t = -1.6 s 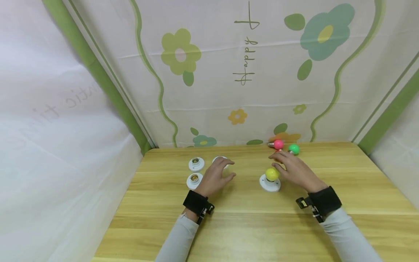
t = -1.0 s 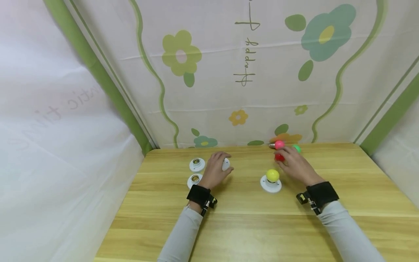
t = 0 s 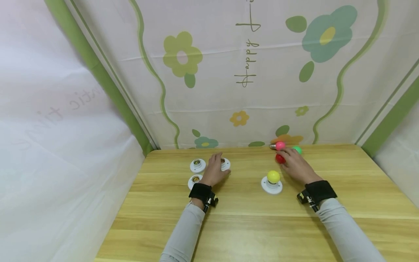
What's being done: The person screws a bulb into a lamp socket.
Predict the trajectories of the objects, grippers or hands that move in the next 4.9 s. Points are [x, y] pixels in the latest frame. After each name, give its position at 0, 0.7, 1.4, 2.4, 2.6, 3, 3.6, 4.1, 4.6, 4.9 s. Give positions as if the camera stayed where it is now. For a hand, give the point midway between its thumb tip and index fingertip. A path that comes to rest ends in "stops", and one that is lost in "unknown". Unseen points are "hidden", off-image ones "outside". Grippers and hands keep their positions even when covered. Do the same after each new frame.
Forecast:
red light bulb: [280, 158] [279, 160] [280, 160] [278, 159] [278, 159] [275, 157] [271, 156] [267, 157] [261, 159] [258, 161]
white lamp socket: [224, 164] [224, 166] [224, 166] [230, 168] [233, 169] [237, 170] [241, 171] [244, 173] [246, 174] [248, 175]
left hand: [226, 162] [226, 167] [226, 168] [233, 169] [234, 170] [238, 171] [244, 172] [247, 176] [249, 176] [250, 176]
right hand: [281, 160] [281, 161] [280, 161] [276, 161] [276, 160] [273, 159] [270, 158] [266, 159] [260, 161] [258, 164]

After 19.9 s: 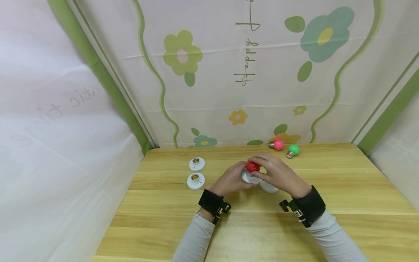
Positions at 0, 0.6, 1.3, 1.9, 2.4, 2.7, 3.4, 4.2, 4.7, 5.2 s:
red light bulb: [253, 167] [252, 165] [252, 166] [250, 168] [248, 172] stops
left hand: [255, 175] [256, 174] [253, 169] [251, 171] [248, 175] [249, 176] [249, 175] [241, 175] [228, 175] [216, 177]
right hand: [251, 169] [251, 166] [253, 169] [252, 169] [256, 164] [257, 164] [258, 164] [276, 159] [290, 157] [297, 153]

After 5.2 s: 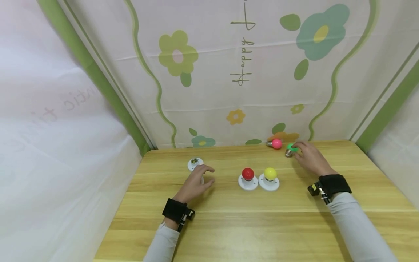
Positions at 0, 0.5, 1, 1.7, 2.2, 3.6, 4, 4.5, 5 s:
white lamp socket: [194, 181] [194, 181] [196, 180] [197, 181] [199, 182] [207, 177] [210, 174] [214, 172] [219, 170]
green light bulb: [291, 149] [291, 149] [290, 149] [293, 151] [294, 151] [287, 153] [282, 152] [275, 153] [270, 153]
left hand: [214, 178] [206, 180] [202, 181] [200, 184] [202, 186] [210, 179] [212, 176] [216, 174] [222, 172]
right hand: [295, 152] [296, 147] [292, 147] [295, 147] [296, 147] [287, 152] [282, 151] [275, 151] [268, 153]

